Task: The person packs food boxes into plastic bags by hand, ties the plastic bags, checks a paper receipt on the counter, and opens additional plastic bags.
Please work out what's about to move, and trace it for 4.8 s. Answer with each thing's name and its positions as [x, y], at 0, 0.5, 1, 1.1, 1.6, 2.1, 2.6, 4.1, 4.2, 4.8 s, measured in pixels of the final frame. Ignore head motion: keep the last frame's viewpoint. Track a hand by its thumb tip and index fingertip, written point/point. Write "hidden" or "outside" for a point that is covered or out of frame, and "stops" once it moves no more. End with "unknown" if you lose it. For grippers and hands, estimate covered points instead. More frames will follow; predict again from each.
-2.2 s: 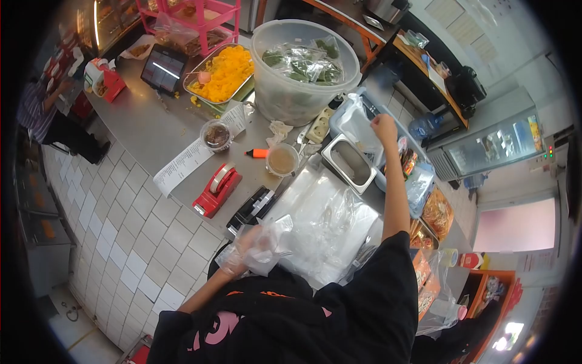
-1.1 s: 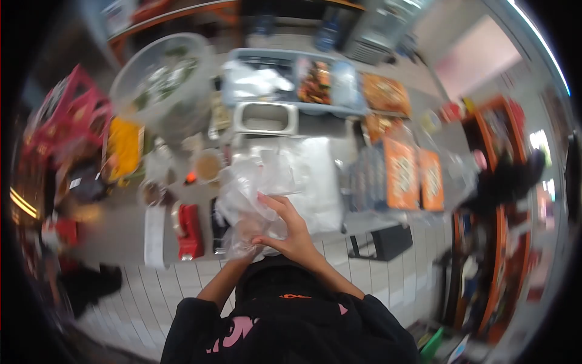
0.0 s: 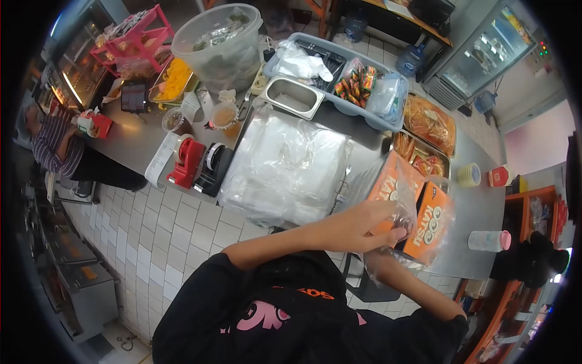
clear plastic carrier bag: [404, 214] [401, 208] [405, 214] [405, 214] [405, 214] [404, 218] [400, 221] [423, 227] [421, 229] [405, 221]
black chopsticks: hidden hidden hidden [316, 76] [442, 245] hidden hidden hidden hidden hidden
left hand: [402, 236]/[405, 224] [337, 85]/[334, 87] [322, 81]/[314, 78] [320, 76]/[312, 80] [383, 241]/[389, 230] [383, 232]/[384, 230] [363, 232]/[361, 236] [445, 209]/[438, 208] [429, 203]/[420, 197] [260, 212]/[268, 206]
right hand: [369, 265]/[364, 256] [386, 272]/[384, 266] [381, 298]/[389, 281] [379, 300]/[387, 285] [452, 238]/[434, 224] [374, 269]/[372, 266] [384, 272]/[383, 268] [477, 279]/[484, 273] [480, 279]/[481, 277] [386, 264]/[387, 256]

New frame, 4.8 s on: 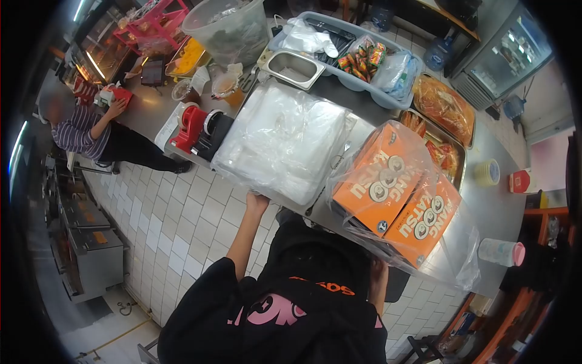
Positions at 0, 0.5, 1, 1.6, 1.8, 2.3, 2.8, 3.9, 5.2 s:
stack of orange food boxes: [398, 196] [398, 196] [398, 196] [401, 200] [410, 202] [396, 199] [400, 200] [393, 195] [380, 208]
clear plastic carrier bag: [404, 202] [404, 202] [404, 202] [401, 203] [413, 205] [392, 205] [401, 211] [398, 196] [388, 210]
left hand: [254, 181]/[264, 176] [246, 191]/[256, 186] [267, 220]/[269, 222] [408, 208]/[419, 191] [426, 204]/[433, 191] [372, 229]/[394, 128] [409, 224]/[429, 200] [407, 231]/[417, 224] [302, 197]/[305, 198]
right hand: [381, 256]/[383, 247] [385, 256]/[388, 249] [376, 274]/[377, 274] [439, 232]/[441, 227] [482, 229]/[466, 241] [429, 237]/[451, 207] [462, 222]/[446, 189] [403, 228]/[389, 169] [408, 223]/[413, 215]

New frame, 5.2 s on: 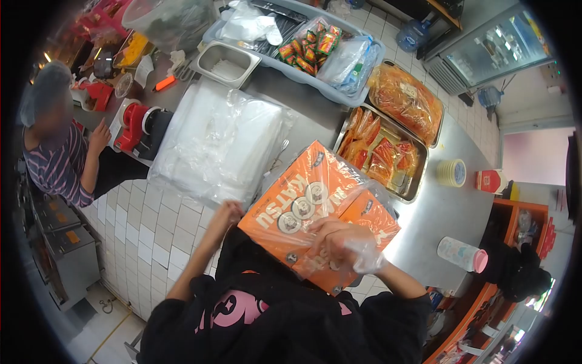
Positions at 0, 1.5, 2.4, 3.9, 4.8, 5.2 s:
stack of orange food boxes: [318, 217] [275, 287] [295, 261] [256, 202] [309, 248] [329, 280]
clear plastic carrier bag: [326, 222] [282, 294] [297, 261] [256, 199] [310, 246] [328, 277]
small white cable tie: hidden hidden hidden hidden [236, 86] [338, 260]
left hand: [235, 206]/[240, 205] [251, 229]/[265, 251] [324, 247]/[346, 208] [306, 250]/[325, 248] [305, 249]/[329, 242] [319, 258]/[340, 268]
right hand: [328, 263]/[336, 254] outside [314, 234]/[325, 208] [219, 63]/[223, 63] [252, 77]/[256, 70] [341, 269]/[345, 261]

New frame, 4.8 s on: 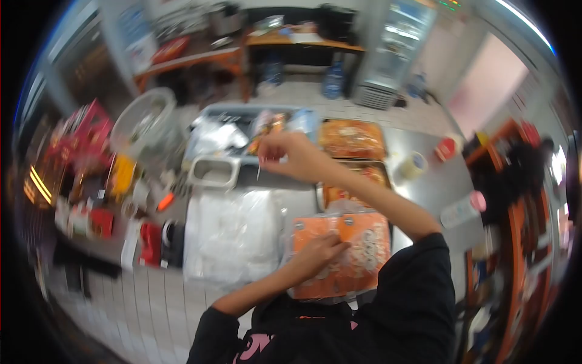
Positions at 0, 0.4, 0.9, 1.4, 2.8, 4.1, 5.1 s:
clear plastic carrier bag: [338, 253] [349, 258] [343, 253] [348, 256] [344, 255] [338, 258] [324, 249]
small white cable tie: [259, 170] [360, 247] [344, 242] [357, 248] [350, 250] [352, 249] hidden
left hand: [336, 258]/[348, 243] [347, 250]/[362, 246] [341, 248]/[343, 243] [356, 252]/[354, 242] [341, 257]/[337, 254] [350, 259]/[346, 253] [206, 273]/[205, 263]
right hand: [266, 162]/[266, 159] [366, 253]/[365, 248] [342, 263]/[348, 255] [362, 252]/[362, 247] [364, 255]/[361, 251] [357, 250]/[356, 248] [221, 271]/[220, 265]

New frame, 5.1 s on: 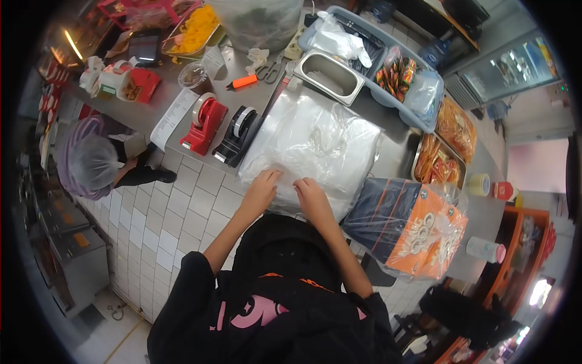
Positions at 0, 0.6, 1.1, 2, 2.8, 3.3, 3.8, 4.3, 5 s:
stack of orange food boxes: [409, 227] [409, 227] [409, 227] [409, 227] [409, 227] [409, 227] [411, 231] [400, 231] [514, 215]
clear plastic carrier bag: [412, 227] [412, 227] [412, 227] [412, 227] [412, 227] [412, 227] [414, 229] [402, 230] [520, 220]
clear plastic carrier bag: [305, 159] [304, 157] [385, 183] [364, 222] [289, 157] [332, 188] [328, 163] [374, 168] [369, 211]
left hand: [274, 187]/[279, 175] [282, 191]/[286, 170] [275, 183]/[283, 174] [287, 123]/[294, 134] [265, 156]/[269, 152] [201, 75]/[194, 73] [261, 125]/[271, 121] [355, 67]/[344, 67] [426, 139]/[432, 124]
right hand: [295, 192]/[297, 186] [299, 174]/[301, 176] [524, 187]/[496, 161] [469, 272]/[469, 267] [251, 194]/[273, 191] [424, 311]/[428, 325] [447, 248]/[465, 224] [437, 242]/[440, 243] unknown

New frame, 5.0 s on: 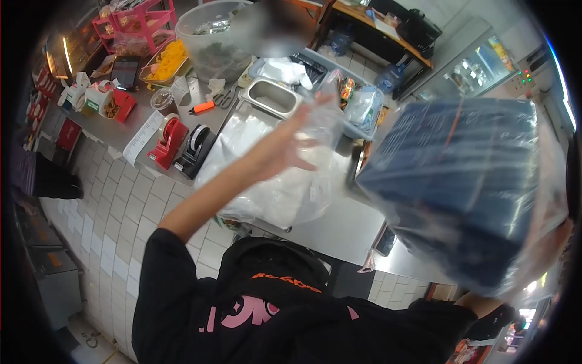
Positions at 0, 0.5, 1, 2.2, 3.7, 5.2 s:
stack of orange food boxes: [464, 187] [403, 104] [276, 205] [268, 188] [384, 235] [345, 222]
clear plastic carrier bag: [471, 189] [412, 107] [291, 204] [282, 186] [393, 240] [345, 216]
clear plastic carrier bag: [277, 173] [283, 190] [209, 174] [207, 195] [352, 220] [352, 235]
left hand: [300, 99]/[328, 103] [259, 129]/[282, 120] [197, 169]/[210, 156] [211, 182]/[202, 174] [338, 191]/[340, 192] [311, 208]/[305, 204]
right hand: [534, 216]/[536, 213] [527, 142]/[534, 144] [354, 162]/[353, 176] [330, 150]/[329, 172] [456, 233]/[446, 246] [372, 280]/[366, 279]

